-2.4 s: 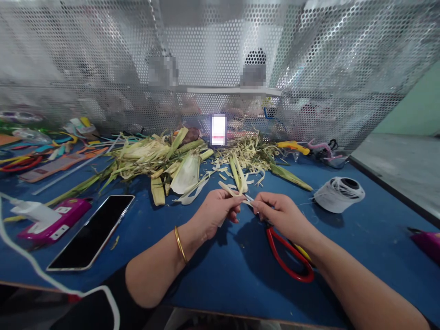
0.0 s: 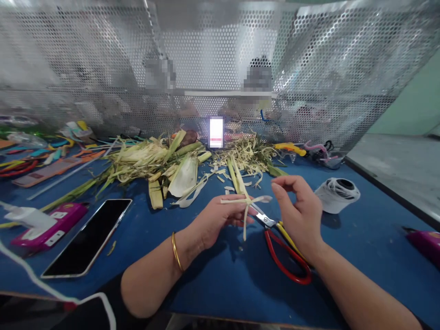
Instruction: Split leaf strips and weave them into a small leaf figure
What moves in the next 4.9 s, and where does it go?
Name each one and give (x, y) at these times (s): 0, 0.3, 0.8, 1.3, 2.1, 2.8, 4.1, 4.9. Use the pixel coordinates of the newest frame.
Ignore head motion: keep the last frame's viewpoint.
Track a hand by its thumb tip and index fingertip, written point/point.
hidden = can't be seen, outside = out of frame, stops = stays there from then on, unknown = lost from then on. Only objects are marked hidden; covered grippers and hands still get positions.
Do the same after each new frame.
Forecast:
woven leaf figure: (247, 202) (242, 196) (242, 201) (243, 199) (248, 213) (250, 213) (245, 197) (247, 212)
left hand: (256, 203)/(256, 203) (249, 198)/(246, 195) (249, 198)/(244, 200) (250, 198)/(248, 201) (255, 203)/(255, 222) (257, 212)/(250, 224) (244, 188)/(253, 194) (256, 210)/(254, 219)
right hand: (275, 186)/(273, 187) (239, 212)/(246, 225) (240, 219)/(252, 233) (245, 211)/(248, 225) (259, 189)/(256, 194) (251, 203)/(258, 212) (252, 196)/(249, 194) (253, 202)/(252, 208)

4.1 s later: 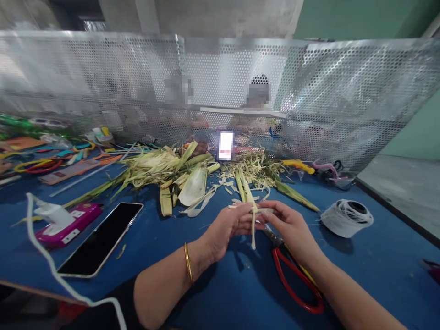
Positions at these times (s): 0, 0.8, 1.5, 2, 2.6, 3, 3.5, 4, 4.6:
woven leaf figure: (254, 211) (256, 227) (256, 229) (252, 217) (250, 215) (250, 214) (249, 213) (256, 220) (248, 212)
left hand: (255, 202)/(262, 209) (266, 225)/(263, 234) (264, 225)/(260, 243) (257, 216)/(259, 220) (264, 218)/(263, 217) (259, 218)/(257, 219) (254, 216)/(252, 215) (265, 223)/(266, 228) (256, 215)/(253, 213)
right hand: (261, 211)/(258, 208) (263, 217)/(261, 223) (262, 220)/(264, 226) (258, 221)/(255, 228) (254, 224)/(251, 229) (257, 216)/(261, 223) (258, 225)/(250, 230) (261, 215)/(269, 225) (259, 212)/(262, 214)

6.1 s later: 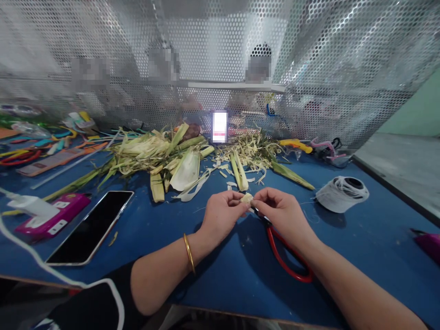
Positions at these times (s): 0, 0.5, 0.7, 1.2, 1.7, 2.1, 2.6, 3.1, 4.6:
woven leaf figure: (247, 199) (248, 201) (250, 203) (257, 220) (259, 222) (253, 216) (249, 216) (241, 200) (245, 195)
left hand: (252, 204)/(250, 202) (249, 208)/(250, 205) (249, 209)/(251, 207) (259, 223)/(259, 230) (275, 231)/(263, 234) (261, 216)/(256, 224) (255, 210)/(256, 215) (249, 198)/(244, 206) (254, 198)/(251, 195)
right hand: (252, 203)/(254, 207) (252, 204)/(255, 208) (254, 202)/(257, 199) (253, 202)/(257, 209) (249, 202)/(252, 209) (251, 197)/(252, 208) (260, 193)/(258, 198) (244, 216)/(235, 215) (250, 199)/(254, 210)

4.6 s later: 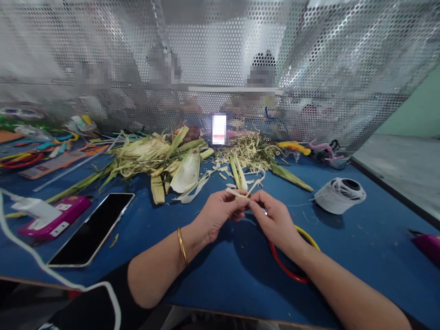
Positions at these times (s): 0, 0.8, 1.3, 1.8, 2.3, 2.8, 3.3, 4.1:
woven leaf figure: (244, 197) (249, 213) (251, 218) (248, 206) (244, 196) (243, 197) (242, 195) (242, 200)
left hand: (253, 200)/(250, 197) (260, 219)/(260, 227) (262, 226)/(259, 233) (257, 203)/(248, 215) (252, 196)/(252, 204) (253, 201)/(251, 200) (247, 197)/(246, 193) (245, 199)/(245, 201)
right hand: (249, 201)/(252, 211) (249, 204)/(249, 210) (251, 201)/(253, 209) (250, 196)/(253, 207) (261, 196)/(254, 185) (249, 216)/(240, 219) (252, 199)/(251, 203) (243, 214)/(244, 224)

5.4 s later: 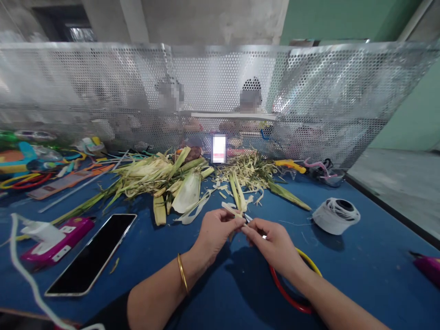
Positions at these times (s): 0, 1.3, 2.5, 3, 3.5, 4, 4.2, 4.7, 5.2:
woven leaf figure: (239, 215) hidden (233, 232) stops
red and yellow handled scissors: (283, 270) (283, 270) (283, 270) (283, 270) (283, 270) (283, 270) (283, 270) (281, 250) (288, 253)
pale husk strip: (198, 208) (204, 185) (209, 172) (235, 192) (263, 205) (261, 213) (252, 206) (236, 198) (239, 193)
left hand: (246, 218)/(243, 219) (221, 188)/(215, 192) (202, 177)/(201, 180) (243, 205)/(245, 201) (235, 195)/(238, 191) (263, 217)/(258, 226) (257, 209)/(255, 218) (243, 194)/(241, 200) (245, 191)/(242, 198)
right hand: (244, 225)/(252, 241) (262, 210)/(261, 215) (260, 218)/(257, 221) (250, 219)/(249, 215) (269, 202)/(271, 215) (267, 205)/(271, 217) (272, 222)/(276, 225) (290, 260)/(277, 232) (283, 255)/(266, 235)

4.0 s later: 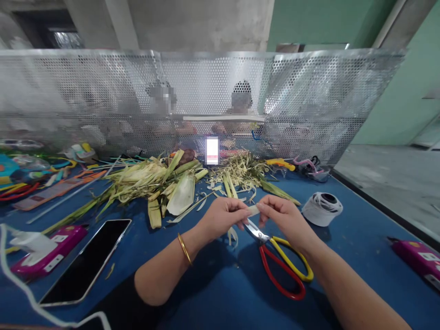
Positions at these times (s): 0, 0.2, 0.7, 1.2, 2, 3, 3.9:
red and yellow handled scissors: (274, 252) (274, 252) (272, 243) (272, 241) (275, 242) (268, 251) (268, 251)
pale husk strip: (252, 210) (244, 204) (228, 197) (230, 192) (228, 196) (253, 195) (238, 181)
left hand: (253, 213)/(248, 222) (247, 206)/(245, 215) (234, 193)/(232, 199) (235, 190)/(233, 197) (235, 193)/(234, 199) (244, 209)/(242, 215) (241, 200)/(238, 206)
right hand: (256, 202)/(261, 213) (262, 218)/(266, 221) (281, 253)/(269, 228) (270, 246)/(256, 230) (265, 243)/(262, 229) (266, 179)/(269, 182) (240, 207)/(235, 211)

